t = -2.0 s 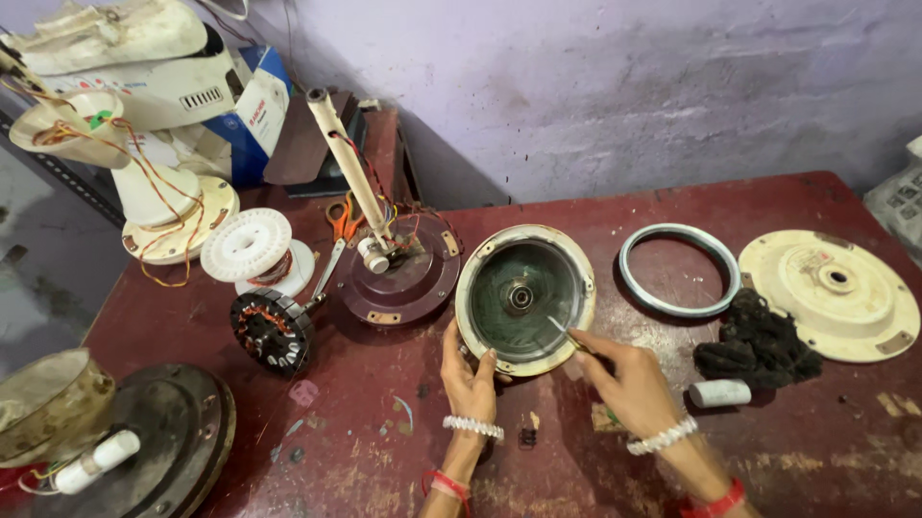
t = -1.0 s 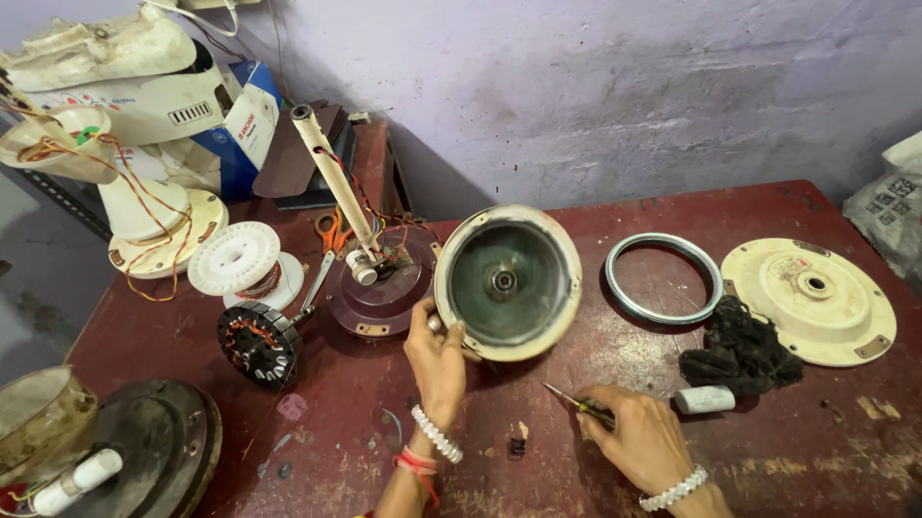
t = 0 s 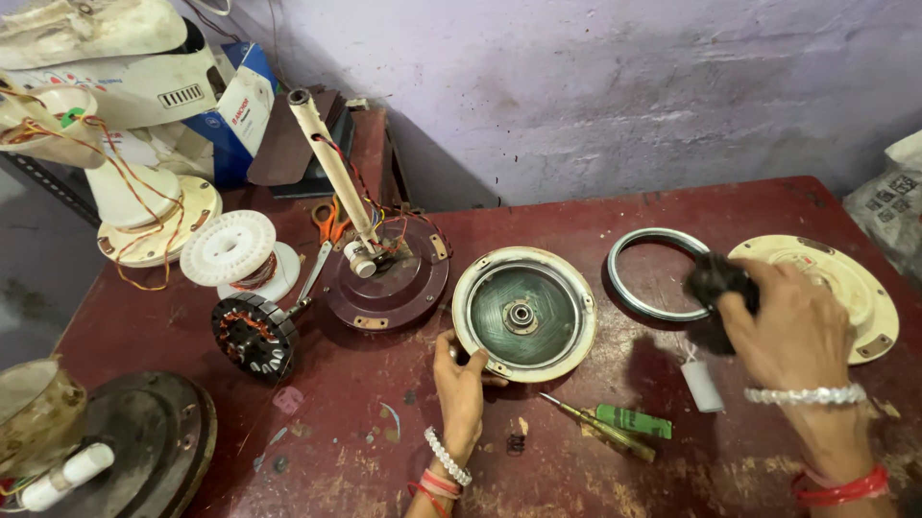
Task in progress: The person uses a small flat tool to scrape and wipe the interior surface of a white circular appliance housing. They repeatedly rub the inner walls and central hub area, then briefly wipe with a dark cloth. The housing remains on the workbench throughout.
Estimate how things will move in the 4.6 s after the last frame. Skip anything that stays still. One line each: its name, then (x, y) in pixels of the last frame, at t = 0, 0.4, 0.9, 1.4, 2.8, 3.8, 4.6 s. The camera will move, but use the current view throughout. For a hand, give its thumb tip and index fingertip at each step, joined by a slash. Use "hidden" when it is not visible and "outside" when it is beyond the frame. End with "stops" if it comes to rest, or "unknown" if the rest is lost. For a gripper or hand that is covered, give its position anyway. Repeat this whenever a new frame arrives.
small yellow-green flat screwdriver: (599, 427) (599, 427) (599, 427) (599, 427) (599, 427) (593, 417) (601, 331)
black cloth: (719, 294) (524, 267) (491, 338) (506, 291) (535, 340) (690, 359) (690, 359)
white cylindrical capacitor: (702, 386) (727, 391) stops
left hand: (484, 349)/(472, 330) (477, 346)/(467, 321) (476, 349)/(459, 319) (479, 349)/(464, 323) (485, 353)/(465, 323) (488, 349)/(470, 323) (480, 343)/(494, 366)
right hand: (738, 296)/(744, 267) (529, 273)/(527, 260) (492, 331)/(482, 321) (510, 294)/(511, 279) (543, 339)/(548, 331) (598, 429)/(609, 402) (599, 339)/(601, 319)

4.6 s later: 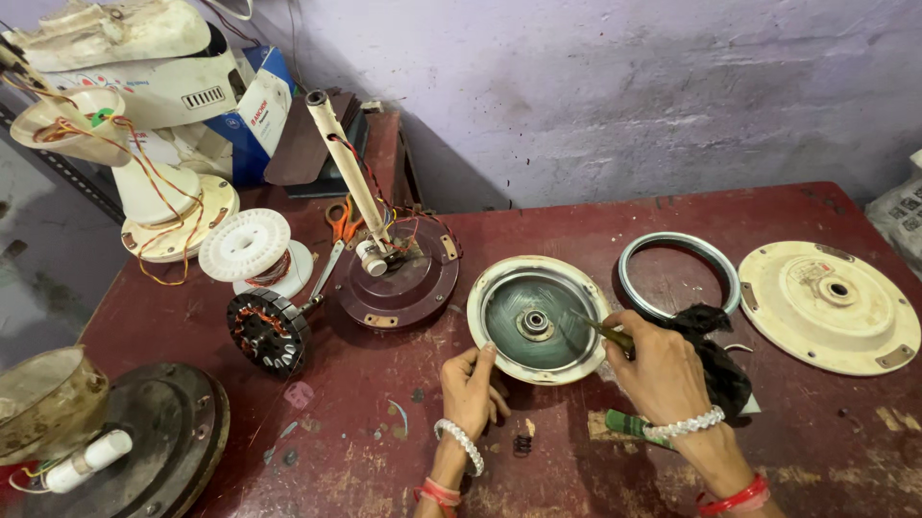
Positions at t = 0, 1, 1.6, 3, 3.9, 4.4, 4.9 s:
small yellow-green flat screwdriver: (611, 335) (560, 347) (560, 356) (540, 360) (521, 348) (564, 357) (523, 349)
left hand: (488, 345)/(502, 368) (474, 329)/(467, 325) (470, 327)/(469, 313) (479, 342)/(472, 311) (481, 346)/(474, 314) (485, 333)/(481, 316) (490, 344)/(481, 317)
right hand: (609, 343)/(611, 324) (554, 351)/(553, 334) (560, 366)/(552, 346) (538, 364)/(530, 349) (531, 352)/(519, 338) (573, 362)/(552, 352) (532, 350)/(514, 337)

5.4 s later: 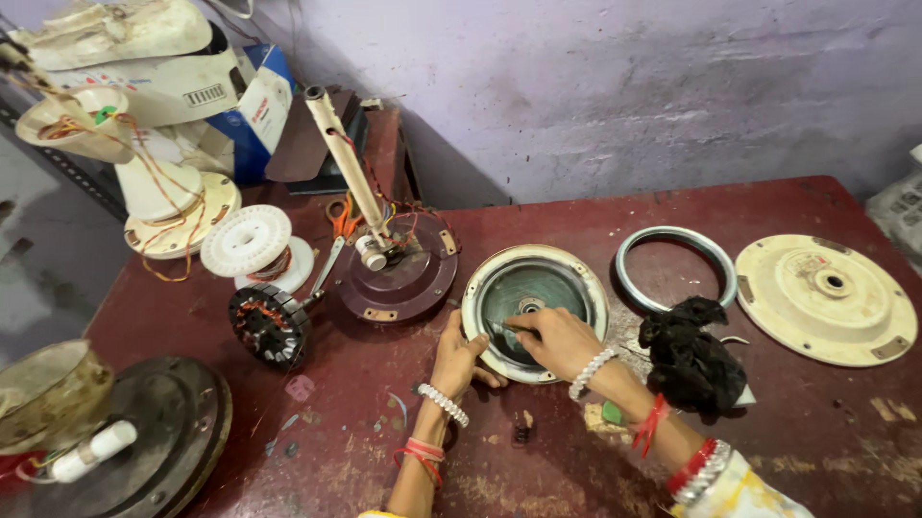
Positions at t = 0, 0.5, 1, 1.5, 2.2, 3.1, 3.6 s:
small yellow-green flat screwdriver: (519, 328) (516, 307) (517, 308) (515, 332) (520, 339) (518, 324) (522, 311)

